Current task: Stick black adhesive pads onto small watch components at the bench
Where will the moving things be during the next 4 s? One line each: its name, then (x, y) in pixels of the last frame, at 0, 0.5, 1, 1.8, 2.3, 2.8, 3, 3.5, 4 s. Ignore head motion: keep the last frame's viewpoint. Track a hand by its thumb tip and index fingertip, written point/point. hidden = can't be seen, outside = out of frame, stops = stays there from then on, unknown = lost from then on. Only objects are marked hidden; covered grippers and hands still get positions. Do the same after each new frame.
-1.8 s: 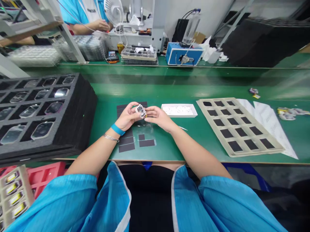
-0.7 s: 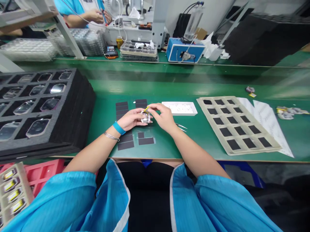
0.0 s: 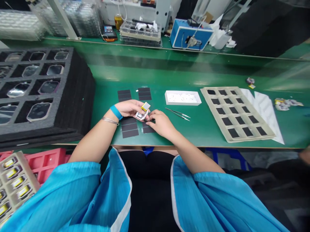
pale watch case with yellow battery: (142, 114) (142, 116) (143, 107) (143, 107) (144, 106) (145, 107) (145, 104) (146, 102) (125, 74)
small black adhesive pad: (147, 123) (146, 122) (145, 103) hidden hidden hidden hidden hidden hidden
left hand: (145, 114)/(149, 112) (146, 116)/(149, 115) (147, 104)/(146, 102) (147, 105)/(147, 103) (148, 104)/(147, 102) (148, 105)/(149, 102) (144, 101)/(149, 98) (152, 103)/(152, 99) (129, 72)/(128, 61)
right hand: (146, 123)/(145, 123) (148, 124)/(148, 126) (146, 102)/(150, 101) (145, 107)/(148, 105) (147, 102)/(148, 96) (147, 101)/(146, 102) (146, 103)/(142, 104) (143, 108)/(143, 96) (144, 111)/(144, 104)

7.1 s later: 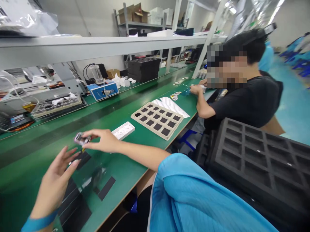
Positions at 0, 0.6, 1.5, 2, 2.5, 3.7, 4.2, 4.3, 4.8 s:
purple watch case with yellow battery: (82, 139) (80, 159) (83, 161) (85, 161) (77, 163) (80, 163) (83, 164) (84, 165) (92, 168)
left hand: (82, 159)/(74, 148) (87, 161)/(80, 153) (90, 164)/(81, 157) (91, 164)/(83, 157) (80, 165)/(78, 156) (79, 167)/(76, 155) (82, 167)/(84, 155) (84, 167)/(87, 156) (95, 164)/(95, 159)
right hand: (83, 146)/(81, 137) (85, 162)/(83, 159) (90, 161)/(89, 164) (92, 161)/(91, 163) (105, 140)/(105, 141) (84, 166)/(88, 159) (89, 158)/(91, 152) (90, 160)/(90, 154) (89, 161)/(85, 161)

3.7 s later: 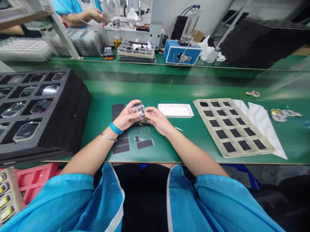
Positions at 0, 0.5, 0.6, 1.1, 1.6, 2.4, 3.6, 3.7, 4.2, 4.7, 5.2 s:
purple watch case with yellow battery: (140, 111) (142, 114) (143, 115) (144, 121) (137, 115) (138, 115) (141, 119) (141, 119) (141, 119) (143, 118) (140, 117)
small black adhesive pad: (137, 139) (137, 139) (137, 139) (137, 139) (139, 132) (142, 120) (142, 119) (142, 119) hidden hidden hidden
clear backing sheet with black pads: (144, 142) (144, 142) (144, 142) (144, 142) (144, 142) (144, 127) (139, 143) stops
left hand: (141, 114)/(140, 102) (141, 115)/(143, 106) (142, 116)/(145, 109) (148, 120)/(148, 116) (138, 113)/(138, 111) (141, 114)/(139, 110) (144, 116)/(143, 115) (144, 116)/(143, 115) (145, 117)/(144, 115) (146, 121)/(147, 114) (141, 114)/(144, 111)
right hand: (143, 116)/(145, 112) (151, 113)/(153, 109) (152, 115)/(152, 110) (145, 114)/(142, 112) (138, 137)/(137, 137) (143, 122)/(144, 124) (141, 119)/(147, 117) (142, 119)/(147, 117) (142, 119)/(146, 111) (146, 112)/(146, 113) (142, 118)/(140, 119)

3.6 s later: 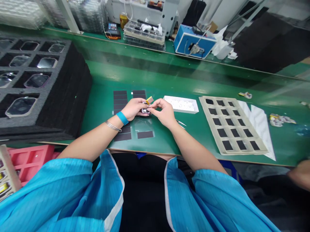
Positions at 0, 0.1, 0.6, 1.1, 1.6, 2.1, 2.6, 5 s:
purple watch case with yellow battery: (146, 109) (146, 109) (146, 109) (148, 108) (145, 107) (148, 106) (137, 89) hidden
left hand: (149, 106)/(149, 105) (150, 106)/(149, 105) (151, 107)/(150, 105) (151, 111)/(153, 104) (146, 104)/(150, 101) (153, 108)/(153, 101) (138, 88)/(138, 81) outside
right hand: (147, 109)/(153, 107) (147, 109)/(153, 108) (147, 109)/(152, 101) (153, 102)/(152, 103) (147, 108)/(145, 109) (147, 110)/(147, 99) (145, 112)/(143, 105) unknown

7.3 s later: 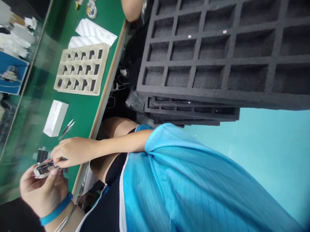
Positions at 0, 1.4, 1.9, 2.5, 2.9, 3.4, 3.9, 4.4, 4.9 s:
silver watch case with yellow battery: (45, 169) (31, 167) (31, 168) (34, 168) (45, 164) (48, 171) (50, 170) (48, 165) (50, 164)
small black adhesive pad: hidden hidden hidden hidden hidden hidden hidden (16, 170) (44, 165)
left hand: (60, 167)/(36, 165) (27, 172)/(27, 164) (28, 172)/(29, 163) (33, 170)/(36, 159) (44, 161)/(45, 157) (45, 171)/(49, 163) (46, 170)/(52, 162) (47, 163)/(47, 160) (49, 161)/(46, 162)
right hand: (54, 162)/(60, 167) (32, 163)/(37, 161) (34, 166)/(36, 160) (21, 167)/(23, 161) (36, 162)/(31, 165) (70, 158)/(70, 159) (71, 158)/(72, 158) (14, 172)/(24, 165) (40, 169)/(43, 158)

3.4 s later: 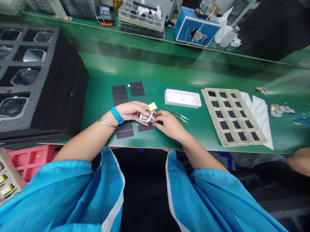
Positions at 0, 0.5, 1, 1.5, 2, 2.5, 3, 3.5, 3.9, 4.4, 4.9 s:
silver watch case with yellow battery: (146, 115) (147, 117) (145, 105) (144, 106) (144, 106) (143, 106) (147, 105) (145, 103) (146, 100) (147, 102) (149, 106)
small black adhesive pad: hidden hidden (156, 96) (146, 104) (146, 105) hidden hidden hidden hidden hidden hidden
left hand: (150, 116)/(153, 113) (151, 117)/(154, 115) (148, 106)/(149, 103) (147, 104)/(147, 102) (147, 104)/(147, 102) (147, 104)/(147, 102) (150, 109)/(152, 100) (145, 103)/(151, 98) (150, 102)/(151, 94) (154, 105)/(153, 99) (154, 109)/(154, 106)
right hand: (153, 124)/(151, 124) (152, 124)/(152, 125) (158, 97)/(160, 100) (145, 105)/(152, 100) (146, 106)/(151, 101) (147, 106)/(149, 99) (150, 98)/(151, 98) (147, 102)/(143, 105) (147, 104)/(148, 95) (146, 109)/(145, 96) (144, 114)/(141, 99)

